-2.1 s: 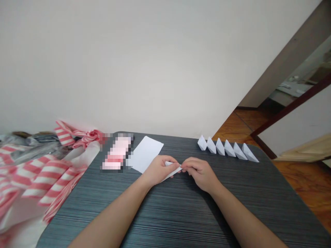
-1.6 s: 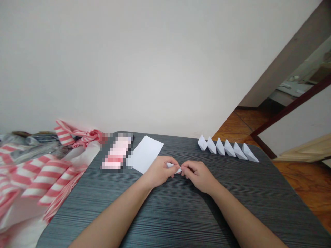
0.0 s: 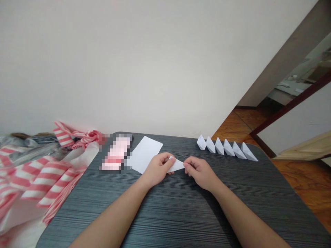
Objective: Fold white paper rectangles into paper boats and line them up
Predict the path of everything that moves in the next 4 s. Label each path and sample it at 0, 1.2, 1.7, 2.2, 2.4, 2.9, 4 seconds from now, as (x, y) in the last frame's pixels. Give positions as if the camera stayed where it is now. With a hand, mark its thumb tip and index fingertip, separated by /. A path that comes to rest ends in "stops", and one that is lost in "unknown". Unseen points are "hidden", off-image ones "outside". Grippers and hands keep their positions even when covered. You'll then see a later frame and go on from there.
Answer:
white folded paper: (176, 165) (180, 170) (181, 168) (183, 167) (181, 167) (178, 162) (179, 163)
left hand: (176, 159)/(177, 163) (185, 173)/(186, 165) (183, 169)/(182, 161) (182, 167)/(183, 158) (179, 166)/(181, 156) (180, 162)/(180, 157) (181, 165)/(181, 164)
right hand: (186, 165)/(187, 172) (184, 166)/(181, 161) (184, 168)/(181, 164) (186, 166)/(180, 160) (187, 163)/(181, 157) (188, 166)/(179, 159) (187, 162)/(185, 168)

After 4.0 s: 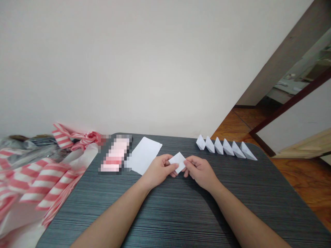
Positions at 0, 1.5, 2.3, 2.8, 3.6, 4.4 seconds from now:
white folded paper: (178, 163) (182, 172) (180, 168) (179, 164) (179, 161) (179, 164)
left hand: (180, 165)/(180, 164) (182, 175)/(180, 179) (178, 162)/(177, 173) (176, 159)/(177, 167) (180, 165)/(179, 167) (175, 159)/(178, 169)

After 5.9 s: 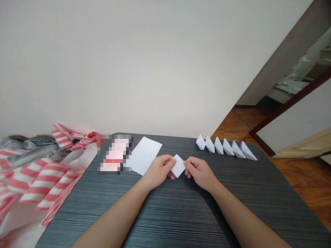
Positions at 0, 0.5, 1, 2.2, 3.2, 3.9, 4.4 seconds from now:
left hand: (177, 160)/(179, 165) (174, 157)/(177, 164) (174, 157)/(179, 166) (181, 169)/(184, 165) (178, 162)/(181, 167) stops
right hand: (185, 163)/(187, 172) (183, 167)/(180, 161) (184, 166)/(181, 166) (187, 160)/(186, 164) (185, 162)/(182, 164) (184, 164)/(184, 171) (184, 163)/(184, 170)

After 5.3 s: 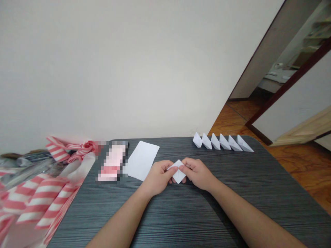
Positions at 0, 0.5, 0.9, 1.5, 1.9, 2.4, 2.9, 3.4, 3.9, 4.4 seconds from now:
left hand: (178, 167)/(177, 175) (177, 165)/(177, 175) (176, 163)/(177, 172) (175, 163)/(175, 172) (177, 166)/(176, 174) (177, 167)/(177, 174) (173, 161)/(175, 172) (173, 162)/(174, 164) (177, 166)/(176, 162) (175, 164)/(177, 171)
right hand: (180, 167)/(180, 172) (181, 166)/(182, 172) (182, 162)/(184, 170) (182, 164)/(185, 172) (181, 165)/(184, 174) (181, 166)/(183, 174) (182, 165)/(182, 171) (181, 166)/(183, 174) (181, 169)/(180, 165) (181, 165)/(176, 163)

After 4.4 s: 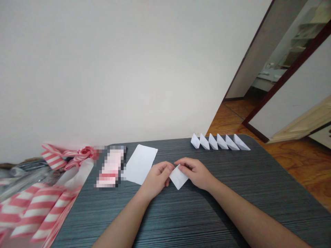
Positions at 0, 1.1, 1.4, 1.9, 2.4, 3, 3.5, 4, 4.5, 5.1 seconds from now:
white folded paper: (178, 177) (172, 170) (172, 170) (172, 171) (174, 168) stops
right hand: (180, 167)/(175, 165) (180, 173)/(174, 171) (178, 176)/(174, 172) (178, 177)/(173, 177) (179, 170)/(179, 171) (180, 169)/(181, 170) (179, 169)/(180, 169) (179, 168)/(182, 177) stops

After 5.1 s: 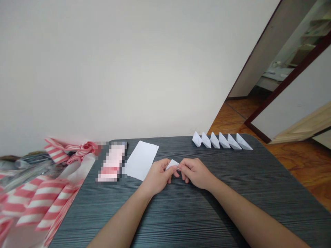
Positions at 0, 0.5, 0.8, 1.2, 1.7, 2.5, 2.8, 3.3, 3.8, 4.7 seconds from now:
white folded paper: (173, 165) (176, 162) (176, 161) (176, 162) (175, 162) (175, 168) (179, 170) (179, 170) (178, 169) (175, 162)
left hand: (177, 166)/(177, 173) (174, 162)/(175, 168) (172, 160)/(172, 167) (173, 161)/(174, 169) (172, 161)/(174, 168) (173, 162)/(174, 167) (177, 166)/(175, 175) (176, 166)/(177, 176) (180, 169)/(182, 170) (176, 164)/(177, 163)
right hand: (179, 166)/(182, 175) (182, 163)/(183, 171) (182, 162)/(182, 169) (182, 162)/(183, 169) (182, 162)/(184, 170) (180, 166)/(180, 170) (181, 165)/(181, 168) (179, 168)/(180, 167) (180, 167)/(179, 166) (183, 164)/(176, 165)

